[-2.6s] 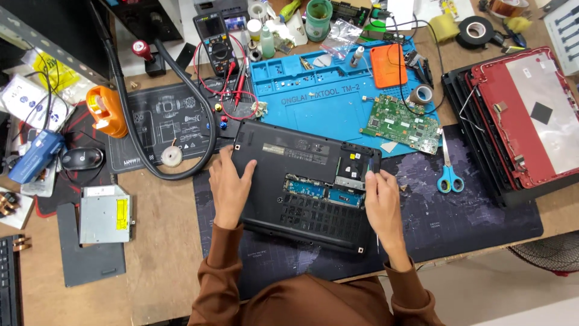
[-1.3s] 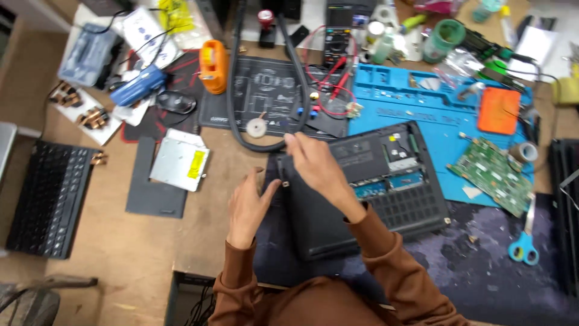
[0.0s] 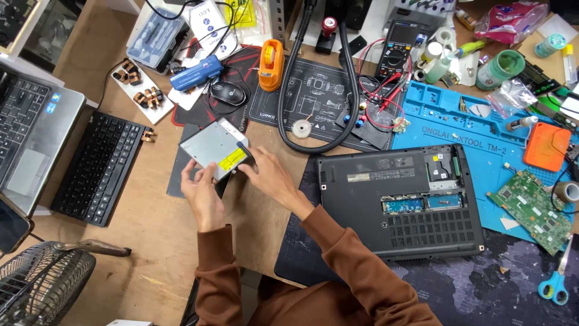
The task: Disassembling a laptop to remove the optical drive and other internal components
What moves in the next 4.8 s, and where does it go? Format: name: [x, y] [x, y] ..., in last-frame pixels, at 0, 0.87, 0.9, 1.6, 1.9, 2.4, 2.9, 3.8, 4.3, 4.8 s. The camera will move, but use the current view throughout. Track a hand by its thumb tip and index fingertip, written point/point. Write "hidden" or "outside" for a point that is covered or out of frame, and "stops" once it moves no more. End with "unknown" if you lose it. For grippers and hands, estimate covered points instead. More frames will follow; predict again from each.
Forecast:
black laptop: [400, 202] [400, 202] [400, 202] [393, 204] [390, 201] [393, 203] [419, 213] [431, 213] [403, 210] [399, 218]
silver optical drive with yellow label: [215, 150] [398, 204] [404, 208] [490, 233] [499, 231] [522, 229] [563, 232] [566, 236] [526, 228] [495, 198]
precision screwdriver with black and blue handle: [248, 156] [453, 229] [459, 234] [537, 267] [546, 265] [570, 269] outside outside [578, 275] [548, 223]
left hand: [215, 165]/[195, 160] [374, 186]/[372, 171] [382, 189]/[380, 174] [433, 154]/[424, 137] [432, 148]/[417, 148] [440, 145]/[412, 152] [461, 151]/[429, 160] [456, 148]/[433, 158] [449, 159]/[421, 162] [443, 155]/[431, 165]
right hand: [240, 168]/[244, 151] [431, 218]/[435, 203] [436, 224]/[439, 209] [517, 246]/[517, 237] [527, 246]/[526, 238] [553, 246]/[553, 240] outside outside [566, 248]/[564, 241] [528, 209]/[526, 200]

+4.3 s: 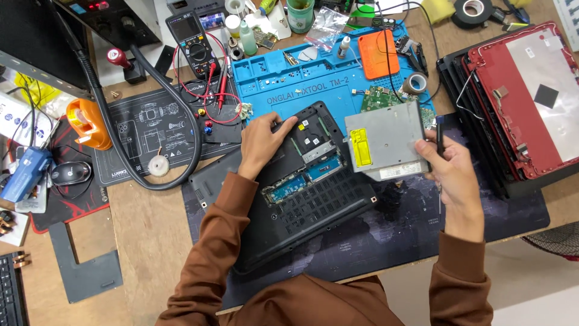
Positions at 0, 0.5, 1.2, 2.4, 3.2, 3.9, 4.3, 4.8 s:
black laptop: [282, 188] [285, 196] [267, 194] [282, 195] stops
silver optical drive with yellow label: [387, 141] [348, 131] [242, 218] [187, 247] [190, 245] [195, 242] [205, 243] [212, 238]
precision screwdriver with black and blue handle: [440, 158] [395, 129] [245, 173] [226, 157] [227, 154] stops
left hand: [295, 118]/[276, 134] [290, 118]/[291, 130] [211, 200]/[209, 184] [169, 269]/[150, 240] [170, 265]/[154, 237] [174, 260]/[159, 231] [184, 264]/[169, 240] [197, 256]/[182, 235]
right hand: [419, 142]/[421, 134] [373, 126]/[372, 118] [228, 199]/[238, 197] [214, 175]/[211, 168] [208, 169]/[208, 166] stops

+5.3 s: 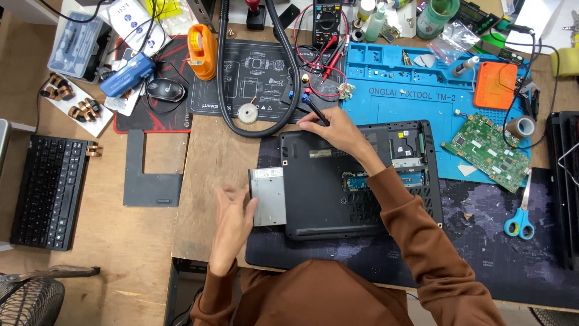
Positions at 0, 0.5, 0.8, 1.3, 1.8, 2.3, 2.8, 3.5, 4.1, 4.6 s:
precision screwdriver with black and blue handle: [324, 120] [324, 121] [361, 130] [449, 184] [442, 179] [440, 179] [446, 188] [476, 111] [448, 100] [452, 102]
left hand: [254, 198]/[246, 188] [282, 201]/[278, 186] [272, 204]/[274, 180] [281, 212]/[278, 174] [284, 210]/[282, 173] [290, 182]/[280, 165] [290, 164]/[283, 148] [336, 120]/[341, 106] [355, 69]/[358, 65] [365, 64]/[369, 62]
right hand: [300, 125]/[298, 123] [302, 123]/[298, 124] [341, 131]/[340, 128] [423, 177]/[433, 180] [424, 170]/[438, 182] [426, 169]/[439, 179] [427, 181]/[435, 193] [472, 108]/[478, 104] [450, 98]/[449, 96] [451, 100]/[451, 97]

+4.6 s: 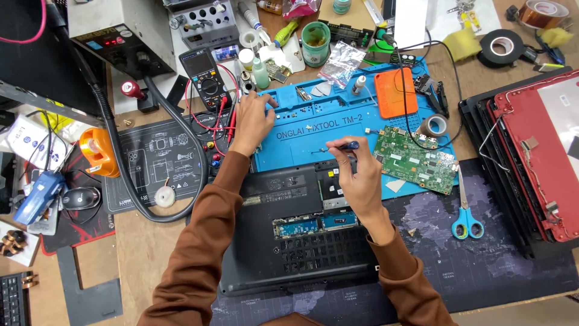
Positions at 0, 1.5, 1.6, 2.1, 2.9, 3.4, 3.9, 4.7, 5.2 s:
precision screwdriver with black and blue handle: [337, 148] [323, 158] [325, 161] [267, 226] [248, 233] [264, 220] [252, 219] [201, 228] [200, 233]
tiny screw: hidden hidden hidden hidden [221, 236] [217, 238] [207, 238] [182, 239] [186, 245]
left hand: [271, 111]/[274, 107] [235, 137]/[230, 131] [219, 155]/[213, 149] [214, 220]/[209, 212] [211, 239]/[210, 230] [217, 237]/[216, 231] [198, 223]/[193, 208] [201, 215]/[205, 204] [200, 218]/[205, 204]
right hand: [336, 145]/[334, 144] [324, 156]/[321, 155] [323, 158]/[323, 157] [277, 225]/[277, 223] [258, 230]/[260, 225] [277, 214]/[283, 207] [261, 217]/[272, 197] [212, 226]/[219, 211] [210, 227]/[209, 220]

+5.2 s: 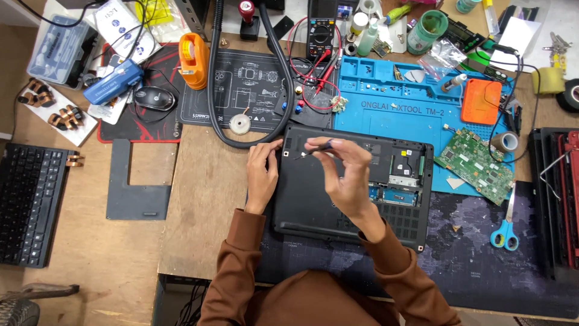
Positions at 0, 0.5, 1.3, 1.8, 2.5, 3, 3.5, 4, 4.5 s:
precision screwdriver with black and blue handle: [313, 151] [362, 204] [353, 215] [356, 215] [352, 213] [353, 209] [347, 208] [315, 181] [258, 143]
tiny screw: [296, 158] [343, 204] hidden hidden hidden hidden hidden hidden hidden
left hand: [272, 151]/[283, 140] [279, 156]/[287, 146] [357, 221]/[359, 206] [363, 222]/[362, 214] [358, 214]/[359, 212] [357, 208]/[363, 211] [357, 212]/[365, 211] [322, 192]/[330, 196] [238, 167]/[234, 149]
right hand: [318, 151]/[334, 139] [367, 210]/[389, 203] [351, 218]/[363, 223] [358, 220]/[373, 224] [352, 218]/[366, 218] [360, 213]/[371, 216] [348, 211]/[352, 214] [314, 190]/[315, 174] [241, 116]/[246, 119]

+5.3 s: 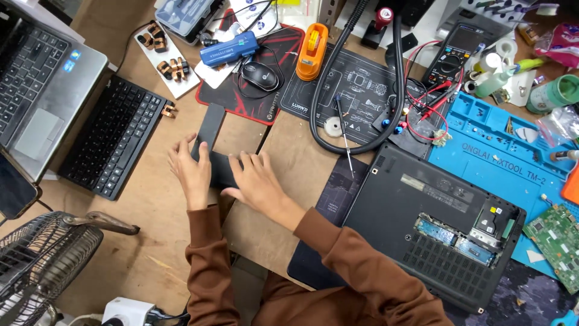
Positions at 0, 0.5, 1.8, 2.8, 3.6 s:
black L-shaped cover panel: [212, 163] [208, 165] [330, 180] [491, 252] [518, 246]
left hand: [204, 145]/[196, 136] [186, 145]/[184, 132] [313, 164]/[318, 173] [466, 202]/[473, 197] [450, 191]/[453, 191]
right hand: [226, 193]/[231, 156] [229, 197]/[226, 163] [364, 210]/[360, 193] [533, 295]/[512, 281] [532, 269]/[532, 260]

